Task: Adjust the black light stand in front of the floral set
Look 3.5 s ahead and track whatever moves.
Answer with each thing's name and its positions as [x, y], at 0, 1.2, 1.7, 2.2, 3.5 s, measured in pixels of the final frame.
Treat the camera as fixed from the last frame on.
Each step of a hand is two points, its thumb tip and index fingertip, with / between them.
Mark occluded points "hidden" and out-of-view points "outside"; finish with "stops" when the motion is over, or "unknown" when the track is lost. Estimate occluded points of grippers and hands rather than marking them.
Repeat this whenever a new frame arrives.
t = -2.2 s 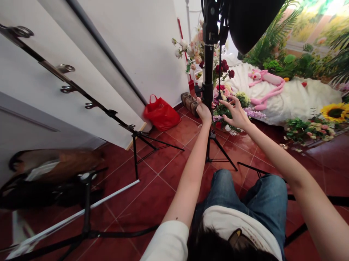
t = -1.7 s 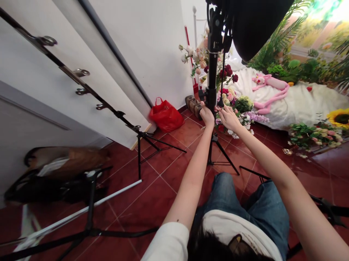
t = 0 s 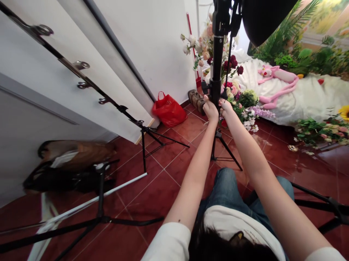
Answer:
black light stand with dome reflector lamp: [215, 94] [215, 95] [216, 95] [247, 132] [247, 132]
left hand: [207, 93]/[217, 98] [206, 94]/[217, 99] [207, 93]/[217, 99] [238, 113]/[231, 109] outside
right hand: [213, 95]/[217, 99] [218, 95]/[220, 103] [255, 142]/[251, 144] [337, 233]/[334, 229] outside

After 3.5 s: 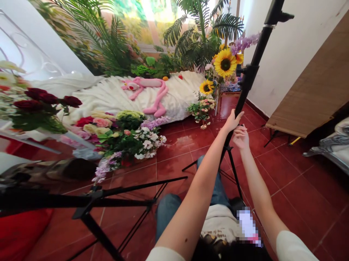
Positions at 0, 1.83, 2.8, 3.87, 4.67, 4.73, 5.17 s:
black light stand with studio strobe: [241, 102] [241, 102] hidden [239, 109] stops
right hand: [242, 125]/[246, 129] [231, 91]/[237, 76] [238, 125]/[242, 114] [240, 121]/[235, 131] [237, 129]/[240, 129] [237, 129]/[240, 129] [236, 125]/[237, 132]

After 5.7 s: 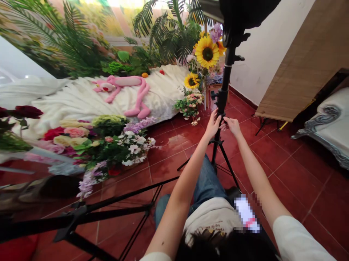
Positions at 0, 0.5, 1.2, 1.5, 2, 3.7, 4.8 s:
black light stand with studio strobe: [221, 102] [168, 178] stops
left hand: [221, 115]/[221, 112] [148, 170]/[152, 169] outside outside outside outside outside
right hand: [222, 114]/[223, 123] [220, 118]/[219, 125] [95, 170]/[117, 173] outside/[8, 213] unknown

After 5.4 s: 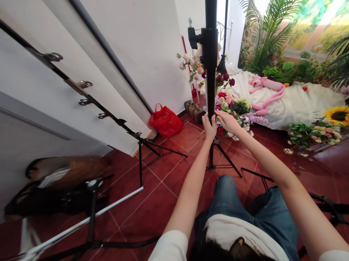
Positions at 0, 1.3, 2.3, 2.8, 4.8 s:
black light stand with dome reflector lamp: [211, 98] [211, 97] [212, 98] [211, 98] [248, 142]
left hand: [213, 116]/[211, 113] [213, 117]/[211, 113] [213, 117]/[211, 113] [213, 117]/[211, 114] [294, 147]/[298, 157]
right hand: [217, 118]/[213, 113] [211, 111]/[212, 115] [222, 115]/[214, 114] [218, 116]/[214, 116] [314, 228]/[306, 224]

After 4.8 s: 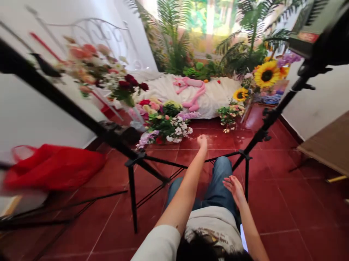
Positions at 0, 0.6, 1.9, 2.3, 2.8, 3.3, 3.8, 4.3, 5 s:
left hand: [205, 128]/[212, 134] [275, 122]/[268, 130] [276, 123]/[269, 130] [270, 130]/[270, 126] [273, 128]/[269, 127] stops
right hand: [231, 177]/[230, 178] [247, 183]/[245, 184] [281, 138]/[286, 148] [260, 124]/[267, 122] [266, 104]/[266, 110] unknown

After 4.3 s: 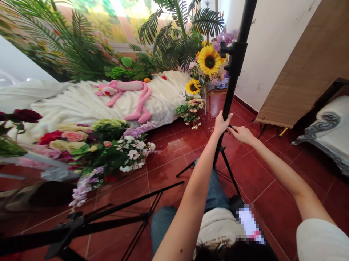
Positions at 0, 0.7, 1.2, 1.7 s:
right hand: [227, 128]/[230, 134] [233, 125]/[231, 134] [227, 126]/[232, 132] [232, 121]/[228, 136]

